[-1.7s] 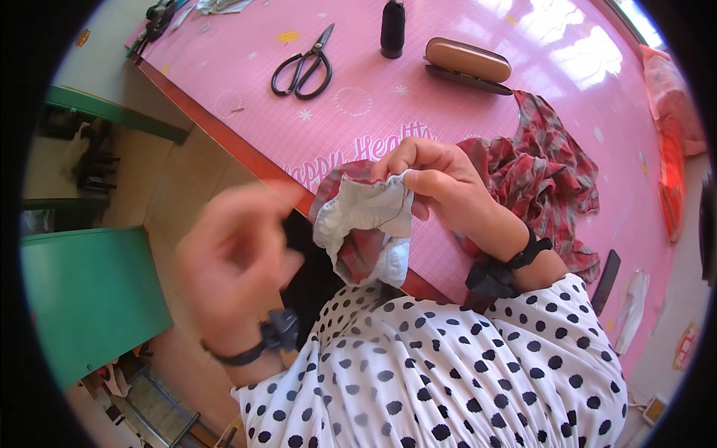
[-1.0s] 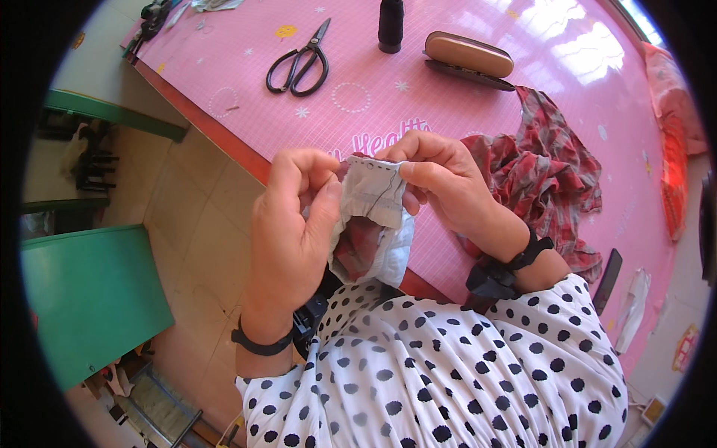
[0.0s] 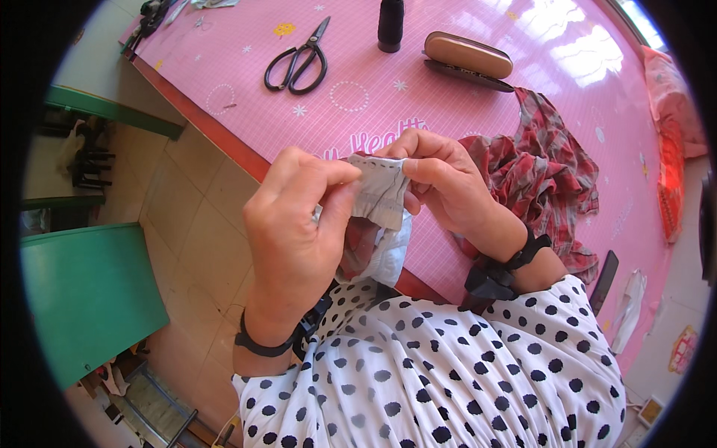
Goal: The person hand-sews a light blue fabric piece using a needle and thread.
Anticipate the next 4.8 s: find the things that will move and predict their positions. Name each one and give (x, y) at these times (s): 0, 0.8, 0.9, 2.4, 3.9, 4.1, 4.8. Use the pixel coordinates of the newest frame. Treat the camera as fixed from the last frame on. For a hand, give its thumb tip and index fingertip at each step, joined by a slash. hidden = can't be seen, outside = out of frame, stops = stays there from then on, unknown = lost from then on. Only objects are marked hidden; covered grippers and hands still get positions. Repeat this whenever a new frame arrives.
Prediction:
light blue and red plaid fabric piece: (379, 216) (380, 215) (380, 215) (373, 206) (370, 214) (363, 210) (364, 216)
sewing needle with black thread: (363, 177) (364, 180) (364, 180) (383, 229) (379, 237) (387, 199) (375, 200)
left hand: (348, 184)/(350, 175) (348, 190)/(349, 179) (348, 190)/(349, 179) (364, 270)/(363, 256) (363, 304)/(349, 304) (336, 398)/(351, 395) (335, 183)/(338, 173)

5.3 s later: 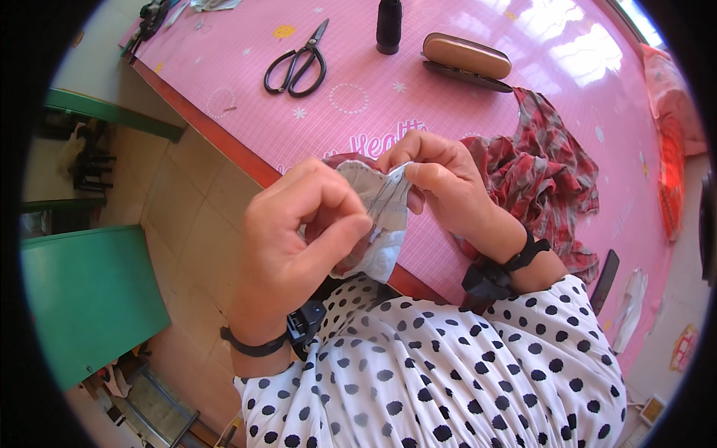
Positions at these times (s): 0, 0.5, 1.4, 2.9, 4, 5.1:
light blue and red plaid fabric piece: (381, 218) (365, 220) (381, 236) (382, 236) (357, 222) (376, 250)
sewing needle with black thread: (376, 211) (376, 208) hidden (375, 196) (381, 200) hidden
left hand: (366, 224)/(352, 220) (345, 181)/(353, 174) (368, 188)/(357, 183) (366, 210)/(356, 205) (331, 194)/(334, 185) (361, 250)/(351, 230)
right hand: (404, 168)/(393, 175) (398, 178)/(386, 183) (386, 179)/(375, 180) (386, 184)/(374, 182) (385, 183)/(375, 186) (395, 234)/(392, 225)

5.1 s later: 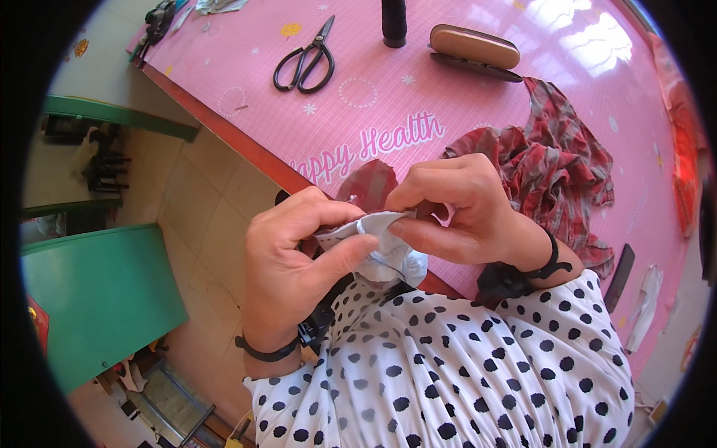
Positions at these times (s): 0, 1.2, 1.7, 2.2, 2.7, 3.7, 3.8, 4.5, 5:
light blue and red plaid fabric piece: (383, 241) (391, 193) (399, 172) (393, 185) (390, 187) (391, 194) (391, 194) (396, 193) (398, 192)
sewing needle with black thread: hidden (416, 210) (416, 231) (312, 247) (304, 261) (293, 283) (272, 290) (220, 299) (182, 300)
left hand: (368, 241)/(358, 221) (344, 226)/(343, 202) (407, 277)/(414, 268) (304, 280)/(296, 268) (300, 280)/(309, 254) (282, 285)/(291, 283) (259, 290)/(267, 288) (212, 302)/(213, 299) (171, 306)/(174, 306)
right hand: (402, 225)/(399, 215) (411, 134)/(397, 138) (431, 98)/(415, 102) (429, 103)/(414, 108) (426, 109)/(411, 111) (423, 127)/(406, 127) (425, 123)/(408, 123) (430, 118)/(412, 119) (430, 117)/(419, 118)

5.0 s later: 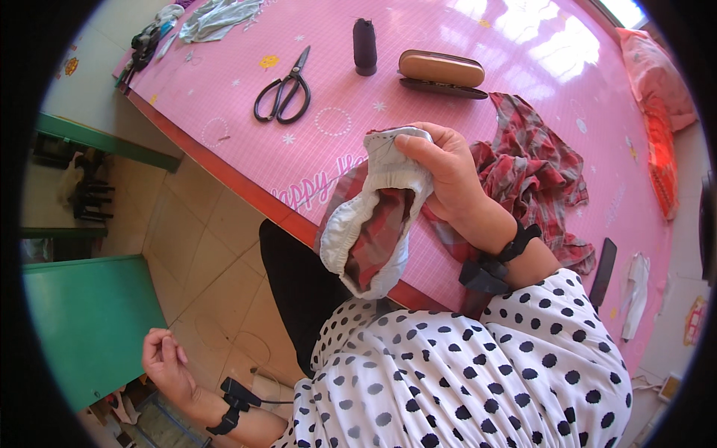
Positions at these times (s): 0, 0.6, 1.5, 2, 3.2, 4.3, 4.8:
light blue and red plaid fabric piece: (374, 213) (371, 208) (373, 245) (366, 235) (368, 227) (375, 239) (374, 239)
sewing needle with black thread: (174, 327) (157, 385) (358, 239) (336, 214) (140, 422) (358, 196) (358, 197)
left hand: (163, 333)/(166, 333) (151, 398)/(152, 397) (351, 244)/(346, 241) (323, 213)/(317, 211) outside (340, 218)/(347, 198) (337, 214)/(348, 196)
right hand: (399, 140)/(389, 142) (407, 129)/(395, 134) (374, 216)/(364, 206) (377, 195)/(366, 186) (388, 158)/(377, 160) (380, 195)/(365, 186) (379, 197)/(365, 185)

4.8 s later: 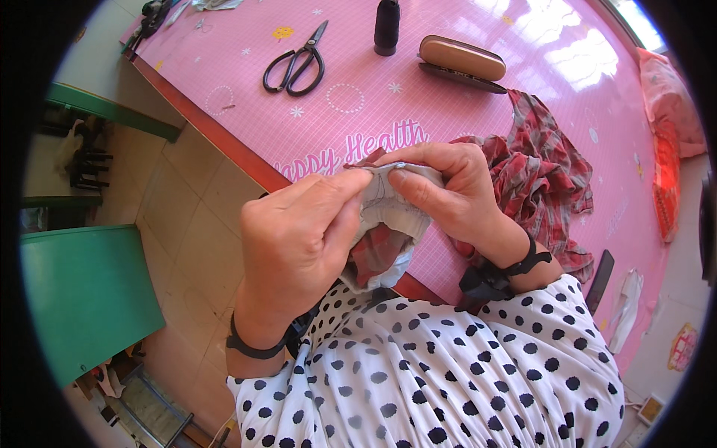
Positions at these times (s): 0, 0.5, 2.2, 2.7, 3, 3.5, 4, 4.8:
sewing needle with black thread: (372, 177) (372, 178) (371, 197) (373, 197) (373, 195) (369, 180) (365, 189) (364, 192)
left hand: (347, 193)/(361, 175) (352, 200)/(359, 179) (354, 209)/(370, 193) (354, 210)/(372, 193) (358, 207)/(373, 194) (357, 192)/(367, 179) (352, 199)/(367, 181) (351, 203)/(366, 190)
right hand: (393, 180)/(379, 165) (395, 180)/(379, 169) (393, 191)/(386, 179) (393, 192)/(385, 183) (390, 192)/(382, 183) (388, 184)/(391, 168) (390, 187)/(384, 174) (392, 184)/(387, 175)

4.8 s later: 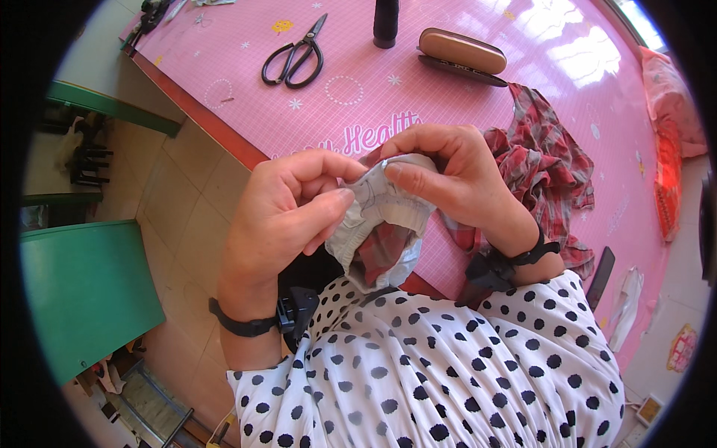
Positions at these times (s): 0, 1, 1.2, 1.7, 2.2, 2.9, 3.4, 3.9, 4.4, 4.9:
sewing needle with black thread: (361, 183) (369, 171) (369, 173) (367, 184) (365, 179) (371, 166) (368, 173) (366, 180) (374, 183) (381, 180)
left hand: (346, 193)/(362, 181) (349, 190)/(359, 170) (353, 190)/(362, 171) (351, 194)/(369, 180) (352, 192)/(366, 179) (359, 184)/(361, 170) (355, 185)/(365, 171) (349, 191)/(368, 180) (350, 190)/(375, 172) (360, 194)/(377, 170)
right hand: (389, 174)/(383, 165) (390, 177)/(387, 159) (389, 180)/(385, 163) (393, 178)/(384, 167) (387, 178)/(382, 171) (386, 172)/(389, 159) (386, 173)/(383, 163) (389, 178)/(381, 172) (393, 183)/(375, 183) (395, 177)/(377, 180)

